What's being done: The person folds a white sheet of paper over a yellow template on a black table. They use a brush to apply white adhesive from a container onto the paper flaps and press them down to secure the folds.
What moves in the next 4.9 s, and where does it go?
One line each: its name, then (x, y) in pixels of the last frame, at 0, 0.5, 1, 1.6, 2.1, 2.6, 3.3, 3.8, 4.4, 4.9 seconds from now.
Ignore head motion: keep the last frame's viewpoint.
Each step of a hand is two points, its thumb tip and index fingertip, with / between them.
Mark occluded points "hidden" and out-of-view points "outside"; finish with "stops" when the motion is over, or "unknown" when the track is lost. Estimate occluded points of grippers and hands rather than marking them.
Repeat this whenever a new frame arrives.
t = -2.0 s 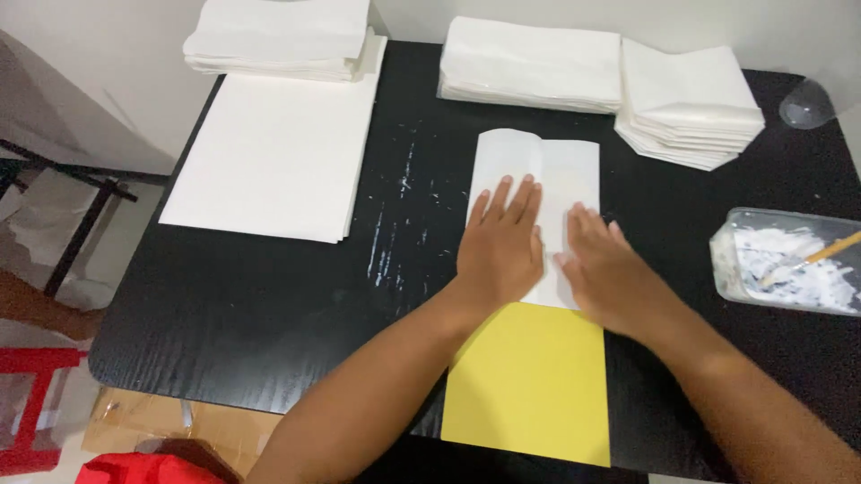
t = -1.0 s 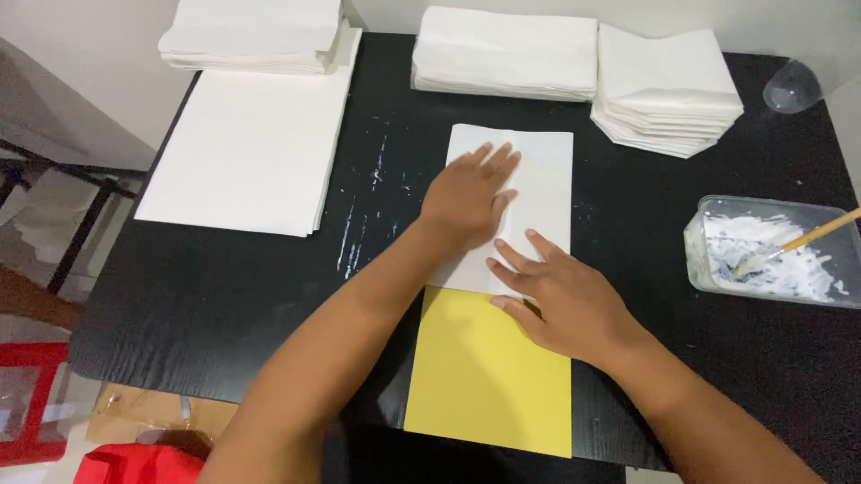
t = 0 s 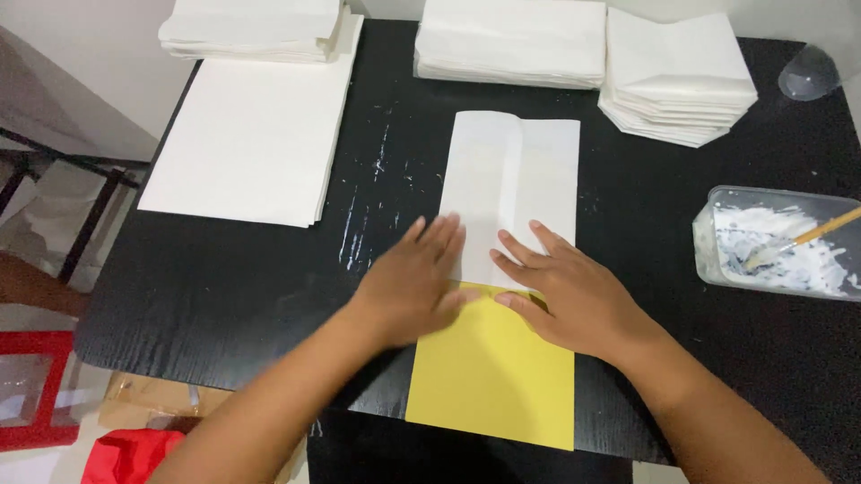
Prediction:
white paper sheet: (509, 203) (507, 201) (507, 202) (508, 201) (510, 202) (489, 200) (477, 199) stops
wooden-handled glue brush: (826, 229) (826, 229) (826, 229) (826, 229) (826, 229) (826, 229) (826, 229) outside outside outside
left hand: (475, 297)/(462, 237) (492, 162)/(473, 132) (497, 196)/(479, 150) (480, 295)/(458, 230) (505, 257)/(477, 180) (425, 223)/(416, 188) (511, 292)/(508, 238) (513, 289)/(511, 237) (520, 286)/(517, 236) (521, 288)/(518, 237)
right hand: (500, 298)/(493, 258) (500, 296)/(490, 255) (501, 295)/(490, 257) (506, 283)/(492, 254) (523, 270)/(513, 231) (521, 271)/(512, 234) (521, 267)/(511, 240) outside outside outside

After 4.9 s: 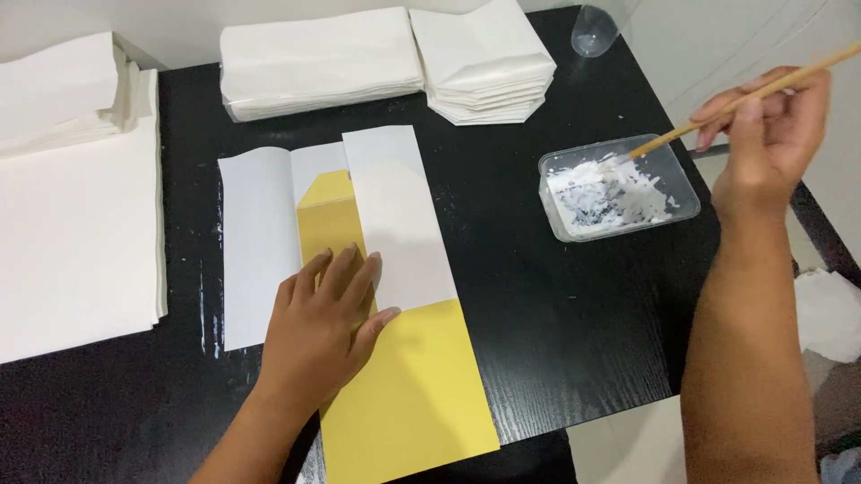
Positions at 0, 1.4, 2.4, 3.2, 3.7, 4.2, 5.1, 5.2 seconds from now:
wooden-handled glue brush: (737, 105) (737, 99) (738, 114) hidden hidden (352, 132) (155, 185) (154, 186)
left hand: (391, 312)/(374, 262) (389, 310)/(373, 259) (391, 309)/(365, 260) (405, 292)/(376, 263) (392, 292)/(366, 245) (400, 290)/(365, 241) (400, 289)/(371, 251) (401, 290)/(368, 249)
right hand: (748, 94)/(757, 91) (740, 89)/(745, 93) (768, 86)/(756, 79) unknown

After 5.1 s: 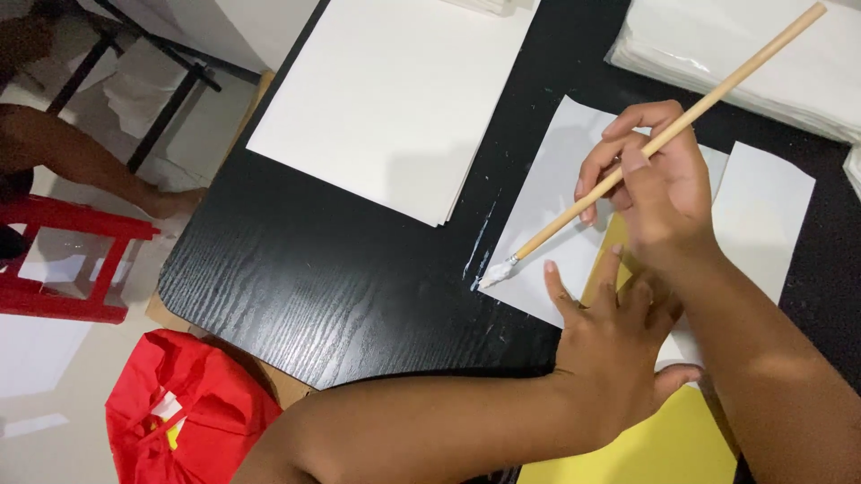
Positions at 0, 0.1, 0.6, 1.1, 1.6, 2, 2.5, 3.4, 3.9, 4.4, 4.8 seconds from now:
wooden-handled glue brush: (652, 147) (649, 148) (664, 141) (673, 139) (683, 136) (689, 135) (689, 135) (703, 136) (707, 137) stops
right hand: (627, 143)/(613, 142) (623, 146)/(609, 144) (638, 135)/(625, 136) (649, 130)/(635, 132) (652, 134)/(640, 132) (655, 131)/(644, 129) (655, 129)/(642, 129) (665, 132)/(659, 126) (660, 140)/(656, 132) stops

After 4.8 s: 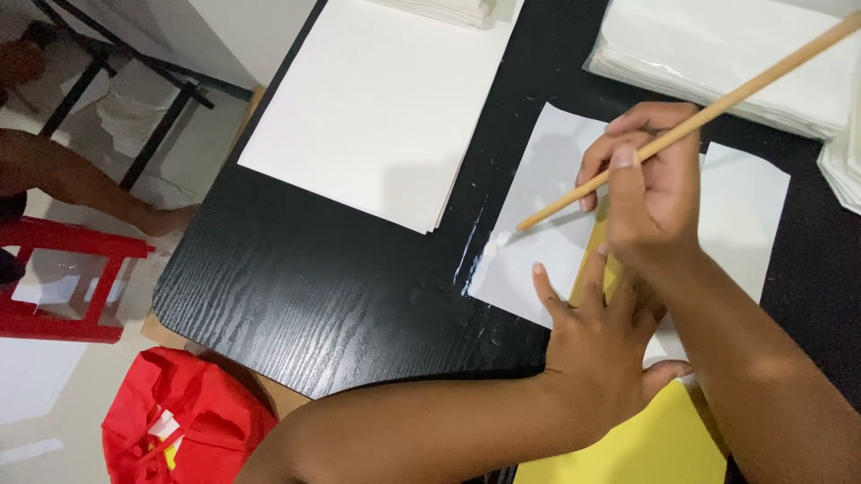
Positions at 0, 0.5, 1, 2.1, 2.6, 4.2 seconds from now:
wooden-handled glue brush: (677, 133) (687, 131) (647, 120) (675, 110) (695, 116) (703, 109)
right hand: (626, 144)/(623, 134) (640, 134)/(641, 125) (623, 104)/(631, 106) (640, 105)/(650, 109) (638, 115)/(653, 119) (672, 95)/(686, 102)

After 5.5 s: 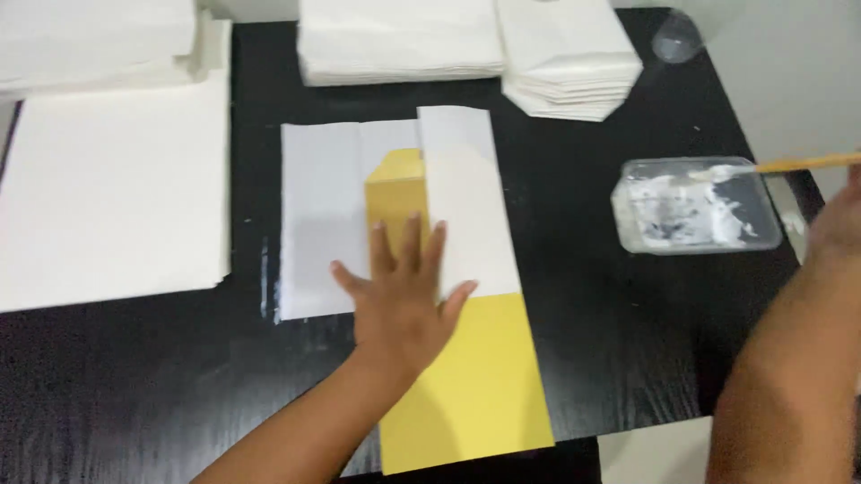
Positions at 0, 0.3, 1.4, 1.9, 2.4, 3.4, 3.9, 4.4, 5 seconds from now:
wooden-handled glue brush: (827, 161) (833, 132) (815, 151) (807, 136) (815, 152) (797, 154) (632, 98) (256, 48) (260, 43)
right hand: outside (833, 126)/(811, 116) outside (822, 120)/(798, 114) outside (847, 123)/(842, 100) (680, 92)/(674, 75) (227, 16)/(244, 49) (235, 38)/(238, 40)

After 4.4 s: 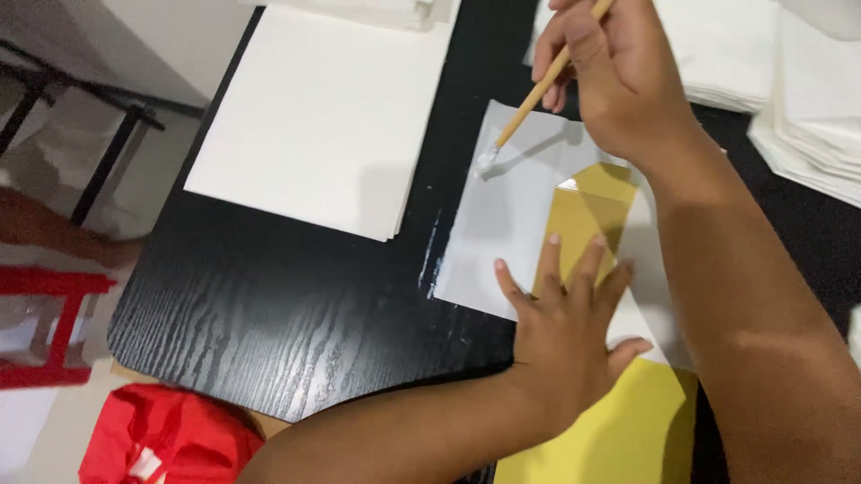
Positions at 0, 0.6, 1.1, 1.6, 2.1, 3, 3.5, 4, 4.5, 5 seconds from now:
wooden-handled glue brush: (572, 47) (568, 39) (585, 26) (591, 32) (586, 39) (601, 33) (611, 30) (611, 27) stops
right hand: (577, 9)/(546, 40) (552, 29)/(540, 28) (563, 19)/(552, 21) (591, 4)/(578, 19) (591, 14)/(575, 14) (617, 1)/(606, 3) outside/(622, 3) outside/(615, 6) (619, 0)/(613, 9) outside

